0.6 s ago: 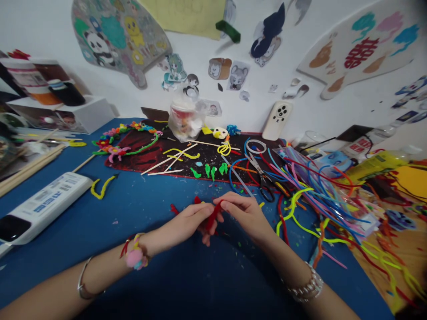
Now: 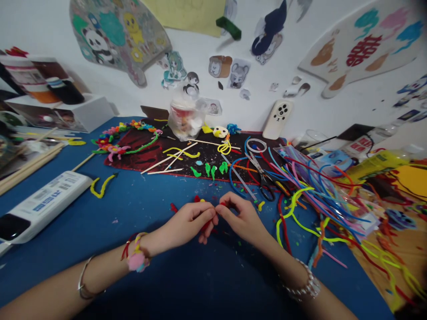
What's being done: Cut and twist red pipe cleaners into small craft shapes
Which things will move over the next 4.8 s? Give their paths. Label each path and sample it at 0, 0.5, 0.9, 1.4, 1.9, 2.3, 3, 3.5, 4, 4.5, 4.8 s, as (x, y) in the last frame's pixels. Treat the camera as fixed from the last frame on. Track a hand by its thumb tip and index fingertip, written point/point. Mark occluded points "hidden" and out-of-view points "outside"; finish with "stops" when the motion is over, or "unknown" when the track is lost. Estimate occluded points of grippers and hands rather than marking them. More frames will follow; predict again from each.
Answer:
folded red pipe cleaner: (216, 212) (217, 216) (219, 216) (222, 211) (223, 210) (226, 203) (222, 212) (223, 207) (221, 211) (214, 209) (214, 208)
right hand: (217, 206)/(215, 210) (217, 214)/(221, 225) (221, 205)/(219, 226) (228, 197)/(240, 216) (230, 198)/(242, 217) (217, 207)/(218, 224) (221, 203)/(222, 217) (228, 205)/(221, 203) (228, 199)/(221, 199) (221, 205)/(216, 204) (222, 206)/(218, 202)

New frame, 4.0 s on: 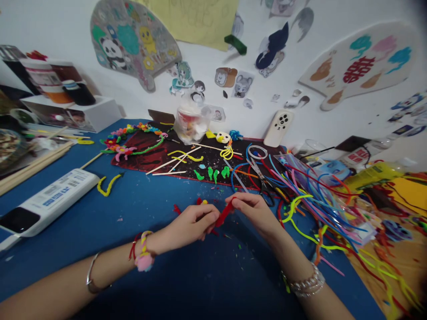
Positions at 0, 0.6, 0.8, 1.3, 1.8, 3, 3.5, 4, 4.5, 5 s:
folded red pipe cleaner: (224, 213) (218, 210) (218, 210) (218, 215) (220, 215) (219, 207) (221, 205) (230, 218) (221, 199) (211, 209)
left hand: (218, 212)/(219, 225) (220, 216)/(217, 230) (219, 216)/(220, 226) (220, 216)/(223, 228) (218, 214)/(218, 226) (212, 209)/(209, 216) (213, 206)/(209, 221) (220, 221)/(212, 241) (220, 210)/(218, 208) (211, 196)/(207, 208)
right hand: (231, 201)/(224, 201) (225, 207)/(220, 206) (226, 208)/(221, 204) (224, 212)/(220, 211) (225, 208)/(226, 222) (227, 208)/(232, 217) (232, 204)/(237, 214) (241, 214)/(251, 224) (233, 201)/(240, 214) (223, 216)/(216, 220)

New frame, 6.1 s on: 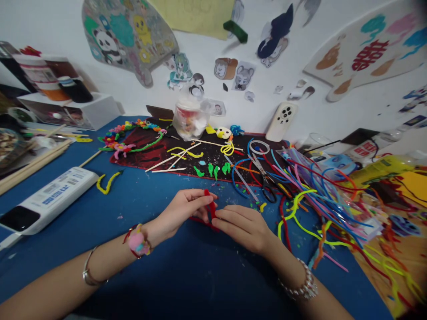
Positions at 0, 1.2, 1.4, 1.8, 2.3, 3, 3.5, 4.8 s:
left hand: (214, 199)/(217, 201) (215, 212)/(214, 222) (214, 212)/(214, 222) (213, 212)/(213, 222) (219, 212)/(213, 222) (219, 211)/(217, 220) (215, 211)/(212, 218) (218, 212)/(224, 209)
right hand: (224, 226)/(214, 223) (220, 206)/(218, 205) (219, 208)/(217, 205) (218, 208)/(215, 204) (219, 205)/(217, 205) (221, 203)/(219, 202) (220, 205)/(218, 205) (220, 217)/(216, 224)

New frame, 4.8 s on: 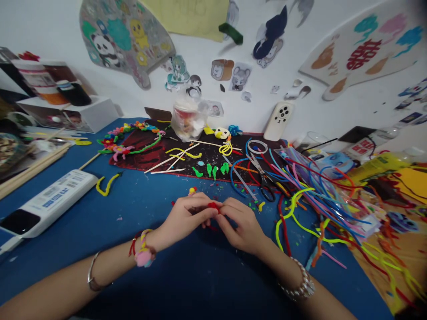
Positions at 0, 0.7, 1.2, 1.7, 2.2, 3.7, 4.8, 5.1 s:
left hand: (216, 212)/(222, 208) (213, 207)/(217, 219) (210, 203)/(221, 210) (212, 209)/(216, 205) (212, 207)/(213, 206) (213, 209)/(218, 203) (219, 214)/(213, 218) (220, 217)/(218, 224)
right hand: (218, 217)/(214, 223) (218, 218)/(215, 223) (219, 217)/(217, 226) (221, 215)/(224, 230) (222, 214)/(224, 230) (217, 215)/(218, 230) (220, 203)/(214, 199) (219, 209)/(214, 213)

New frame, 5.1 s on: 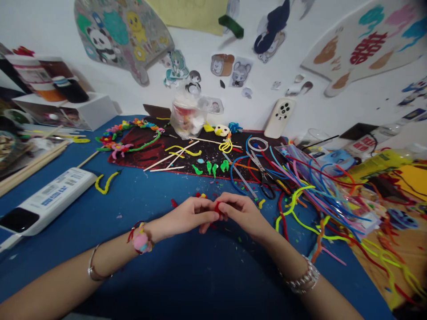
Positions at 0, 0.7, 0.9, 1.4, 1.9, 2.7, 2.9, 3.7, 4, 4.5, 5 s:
folded red pipe cleaner: (219, 209) (200, 178) (203, 184) (206, 187) (208, 188) (208, 190) (211, 192) stops
thin red pipe cleaner: (213, 227) (202, 217) (211, 205) (203, 206) (220, 193) (217, 197) (216, 199) (222, 200) (223, 202) (217, 198) (219, 197)
left hand: (220, 214)/(218, 221) (200, 181)/(202, 194) (199, 189)/(200, 192) (207, 190)/(208, 200) (208, 191)/(213, 200) (210, 195)/(208, 208) (212, 197)/(209, 208) (212, 200)/(209, 208) (214, 202)/(210, 211) (213, 200)/(206, 213) (214, 202)/(211, 213)
right hand: (219, 206)/(214, 210) (210, 217)/(209, 218) (219, 207)/(218, 209) (211, 212)/(201, 205) (227, 199)/(222, 195) (221, 203)/(218, 203) (220, 203)/(217, 205) (222, 202)/(225, 208) (222, 202)/(225, 208) (220, 202)/(216, 203) (222, 198)/(217, 204)

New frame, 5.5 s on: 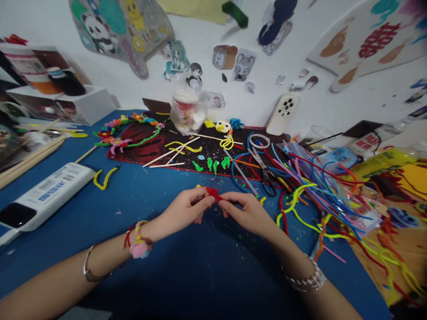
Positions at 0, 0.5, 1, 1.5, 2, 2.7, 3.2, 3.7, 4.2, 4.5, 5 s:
folded red pipe cleaner: (212, 192) (214, 198) (218, 215) (219, 216) (220, 217) (213, 201) (206, 187) (202, 181) (199, 175) (193, 169) (176, 155)
thin red pipe cleaner: (220, 198) (217, 204) (224, 236) (222, 226) (228, 207) (226, 200) (211, 210) (194, 197) (194, 193) (187, 184) (174, 168)
black-handled scissors: (265, 172) (265, 172) (265, 172) (265, 172) (265, 172) (265, 172) (265, 172) (265, 172) (267, 165) (230, 172) (202, 201)
left hand: (214, 197)/(208, 210) (217, 204)/(209, 215) (221, 223)/(210, 231) (221, 221)/(213, 232) (218, 223)/(208, 229) (219, 208)/(221, 200) (210, 191)/(216, 192) (203, 183)/(209, 188) (199, 175)/(206, 183) (191, 168)/(197, 176) (175, 156)/(183, 161)
right hand: (221, 203)/(218, 212) (220, 204)/(224, 220) (217, 204)/(219, 206) (217, 208)/(210, 211) (221, 210)/(227, 209) (222, 203)/(234, 203) (221, 207)/(221, 199) (269, 187)/(276, 185) (263, 174)/(261, 178) (255, 217)/(224, 205) (225, 231)/(210, 238)

